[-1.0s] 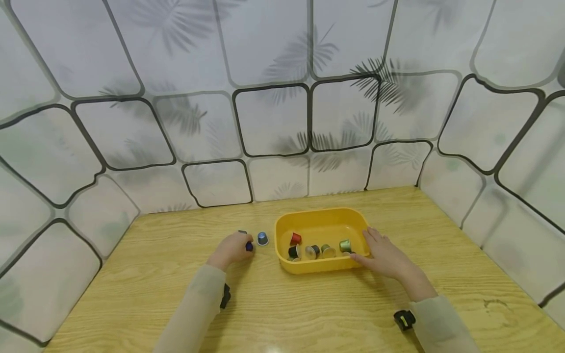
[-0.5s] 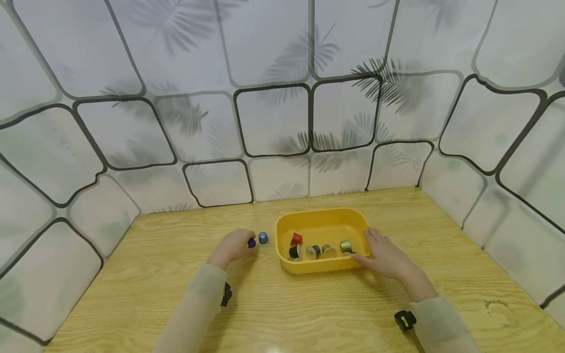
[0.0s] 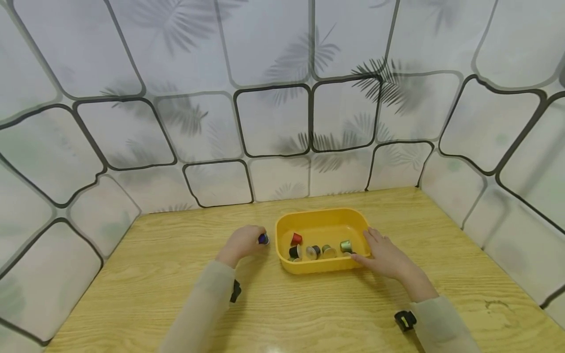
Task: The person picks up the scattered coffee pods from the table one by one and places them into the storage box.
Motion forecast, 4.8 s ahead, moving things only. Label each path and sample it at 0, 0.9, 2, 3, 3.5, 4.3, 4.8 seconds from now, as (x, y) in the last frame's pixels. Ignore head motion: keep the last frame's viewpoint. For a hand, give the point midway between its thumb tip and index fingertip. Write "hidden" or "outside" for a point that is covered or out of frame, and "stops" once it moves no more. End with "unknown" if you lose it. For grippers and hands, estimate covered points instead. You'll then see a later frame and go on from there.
dark purple-blue coffee pod: (262, 239) (273, 228) (307, 236) (315, 241) (316, 245) (316, 244) (311, 238)
left hand: (266, 241) (276, 231) (309, 239) (317, 244) stops

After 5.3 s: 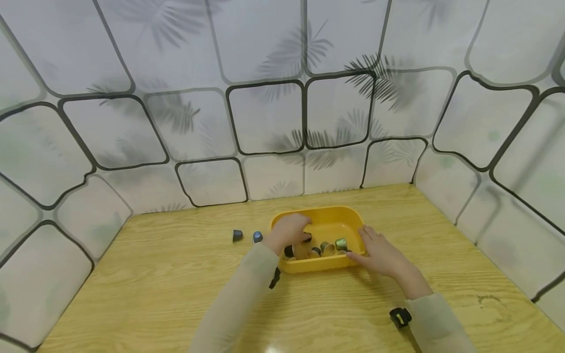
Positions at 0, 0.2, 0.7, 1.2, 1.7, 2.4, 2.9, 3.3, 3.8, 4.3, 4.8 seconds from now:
light blue coffee pod: (258, 236) (258, 236) (258, 236) (258, 236) (258, 236) (258, 236) (259, 236) (258, 237) (257, 235) (253, 226) (261, 221)
left hand: (311, 230) (306, 228) (283, 226) (261, 227) (261, 229) (263, 234) (262, 239) (260, 240) (260, 237) (258, 228) (266, 221)

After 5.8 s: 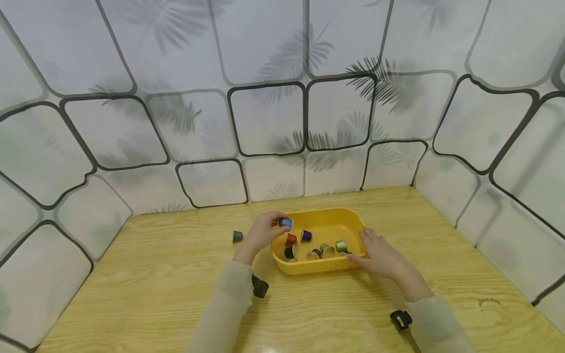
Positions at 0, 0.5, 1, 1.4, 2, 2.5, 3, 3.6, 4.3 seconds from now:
light blue coffee pod: (286, 223) (294, 224) (301, 232) (305, 236) (307, 242) (307, 246) stops
left hand: (289, 223) (299, 225) (304, 232) (307, 238) (310, 244) (307, 249) (307, 250) (308, 249) (310, 239)

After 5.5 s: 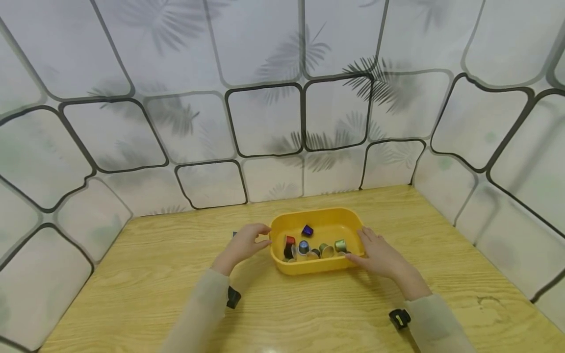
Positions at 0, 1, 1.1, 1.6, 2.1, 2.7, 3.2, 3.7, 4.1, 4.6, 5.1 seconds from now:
dark gray-blue coffee pod: (235, 234) (235, 234) (235, 234) (235, 234) (237, 237) (238, 237) (243, 230) (259, 223) (276, 220) (302, 223) (322, 227)
left hand: (272, 236) (242, 231) (241, 231) (238, 234) (238, 236) (238, 238) (243, 231) (259, 225) (275, 222) (300, 224) (322, 230)

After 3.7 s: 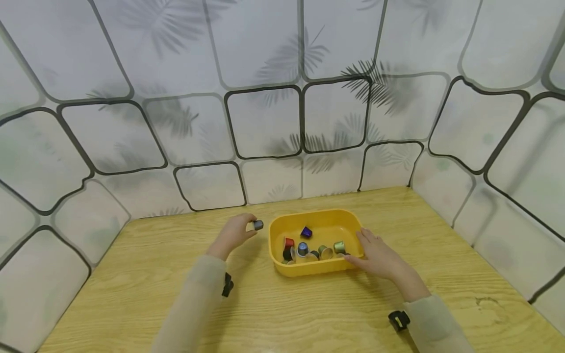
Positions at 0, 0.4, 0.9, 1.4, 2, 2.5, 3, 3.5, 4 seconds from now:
dark gray-blue coffee pod: (258, 225) (275, 222) (301, 224) (321, 228) (326, 232) (324, 236) stops
left hand: (258, 227) (275, 223) (300, 226) (321, 231) (324, 237) (321, 240) (320, 244) (321, 244) (324, 239)

